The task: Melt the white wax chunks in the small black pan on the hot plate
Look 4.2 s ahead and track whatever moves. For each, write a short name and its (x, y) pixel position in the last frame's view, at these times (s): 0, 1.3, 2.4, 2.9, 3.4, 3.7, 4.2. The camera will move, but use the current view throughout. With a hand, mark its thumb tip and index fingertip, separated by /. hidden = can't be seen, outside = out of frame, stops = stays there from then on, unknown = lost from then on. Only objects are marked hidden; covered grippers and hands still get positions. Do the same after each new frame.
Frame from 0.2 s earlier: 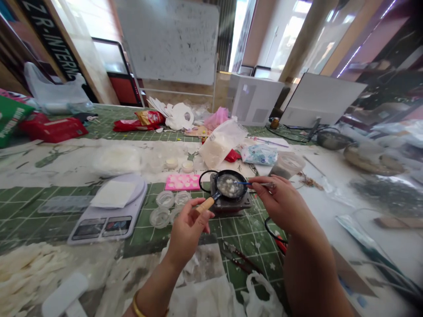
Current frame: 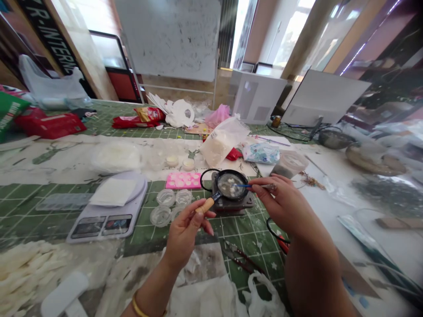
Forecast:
blue and silver stirring tool: (252, 186) (252, 184) (247, 191) (248, 179) (257, 186) (258, 179) (263, 175)
right hand: (255, 188)/(247, 187) (251, 186)/(245, 186) (249, 188)/(243, 189) (251, 185)/(244, 183) (254, 184)/(249, 185) (257, 175)/(253, 180) (267, 165)/(265, 175)

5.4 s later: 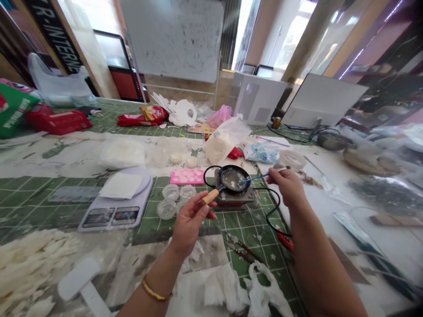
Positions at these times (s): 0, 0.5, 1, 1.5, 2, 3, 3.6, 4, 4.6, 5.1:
blue and silver stirring tool: (264, 175) (267, 166) (259, 184) (261, 181) (253, 183) (255, 182) (260, 179) (260, 182) (264, 189) (258, 190)
right hand: (270, 168)/(268, 177) (266, 160)/(268, 171) (261, 180)/(259, 182) (260, 184)/(259, 183) (259, 184)/(255, 183) (259, 181)/(256, 180) (262, 181)/(257, 178) (260, 184)/(255, 179) (264, 191)/(259, 187) (261, 192)/(255, 186)

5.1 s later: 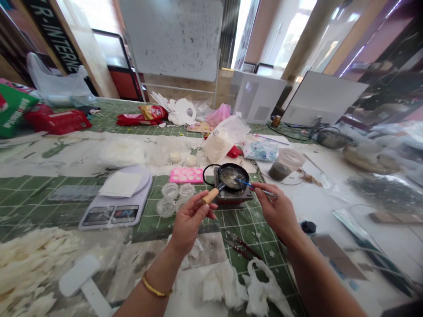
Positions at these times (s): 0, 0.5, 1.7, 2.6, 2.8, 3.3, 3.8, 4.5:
blue and silver stirring tool: (256, 188) (254, 188) (248, 184) (276, 195) (257, 189) (254, 181) (334, 202) (301, 219)
right hand: (259, 190)/(253, 184) (253, 191)/(248, 185) (250, 190)/(245, 184) (274, 197)/(268, 190) (263, 191)/(258, 186) (265, 180)/(260, 180) (322, 212)/(319, 207) (313, 229)/(306, 226)

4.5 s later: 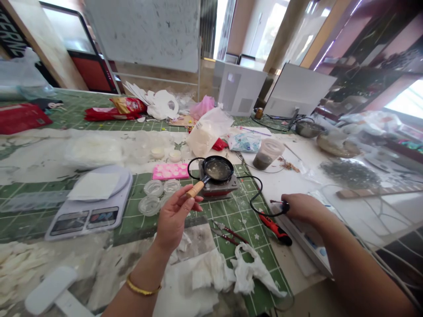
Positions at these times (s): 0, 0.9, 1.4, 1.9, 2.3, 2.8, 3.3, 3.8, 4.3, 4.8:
blue and silver stirring tool: (282, 203) (281, 201) (275, 160) (244, 166) (233, 173) (234, 170) (236, 171) (226, 186) (234, 181) (232, 177)
right hand: (291, 210)/(286, 208) (291, 211)/(286, 207) (275, 155)/(261, 161) (236, 165)/(233, 166) (232, 170)/(227, 171) (235, 171)/(232, 171) (235, 180)/(230, 172) (232, 188)/(223, 177) (238, 188)/(230, 178) (231, 183)/(226, 175)

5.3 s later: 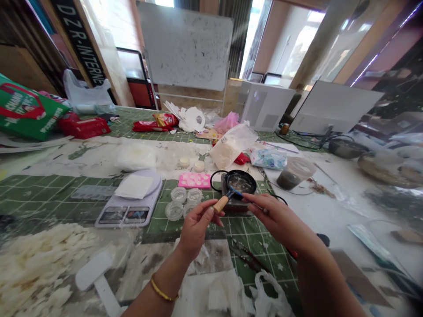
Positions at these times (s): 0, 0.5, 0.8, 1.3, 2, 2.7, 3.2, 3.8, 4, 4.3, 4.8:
blue and silver stirring tool: (248, 201) (257, 189) (256, 190) (252, 201) (258, 192) (256, 192) (254, 193) (262, 192) (250, 200) (250, 201) (270, 193)
left hand: (213, 209)/(217, 201) (212, 209)/(217, 201) (213, 209)/(217, 201) (212, 208)/(217, 201) (212, 209)/(217, 201) (212, 208)/(217, 201) (212, 208)/(218, 201) (207, 200)/(222, 206) (214, 196)/(229, 206) (225, 195)/(233, 207) (227, 195)/(229, 209)
right hand: (253, 203)/(243, 192) (259, 198)/(252, 190) (259, 198)/(251, 190) (258, 202)/(249, 192) (263, 202)/(254, 192) (257, 197)/(249, 188) (254, 197)/(246, 188) (261, 200)/(251, 191) (259, 204)/(249, 193) (258, 203)/(248, 194) (266, 199)/(258, 191)

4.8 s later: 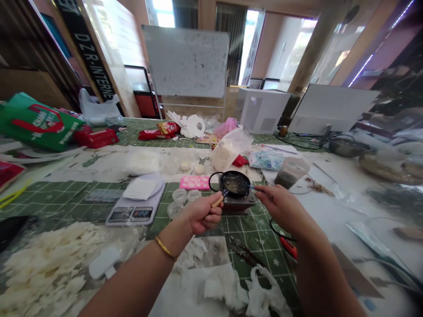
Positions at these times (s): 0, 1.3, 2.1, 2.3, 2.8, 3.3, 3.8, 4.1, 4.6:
small black pan with wooden handle: (234, 185) (172, 204) (173, 202) (175, 202) (180, 202) (187, 204) stops
blue and silver stirring tool: (258, 189) (232, 197) (234, 200) (235, 199) (236, 202) (227, 218) (203, 219) (203, 218) (202, 221)
left hand: (220, 193)/(221, 205) (152, 233)/(153, 251) (159, 226)/(156, 244) (162, 227)/(158, 244) (168, 231)/(161, 246) (168, 237)/(162, 247) (168, 243)/(163, 251) stops
right hand: (254, 194)/(248, 188) (236, 200)/(232, 194) (238, 207)/(234, 197) (240, 209)/(234, 197) (240, 214)/(233, 200) (229, 227)/(219, 216) (205, 226)/(198, 218) (205, 224)/(198, 217) (202, 228)/(195, 222)

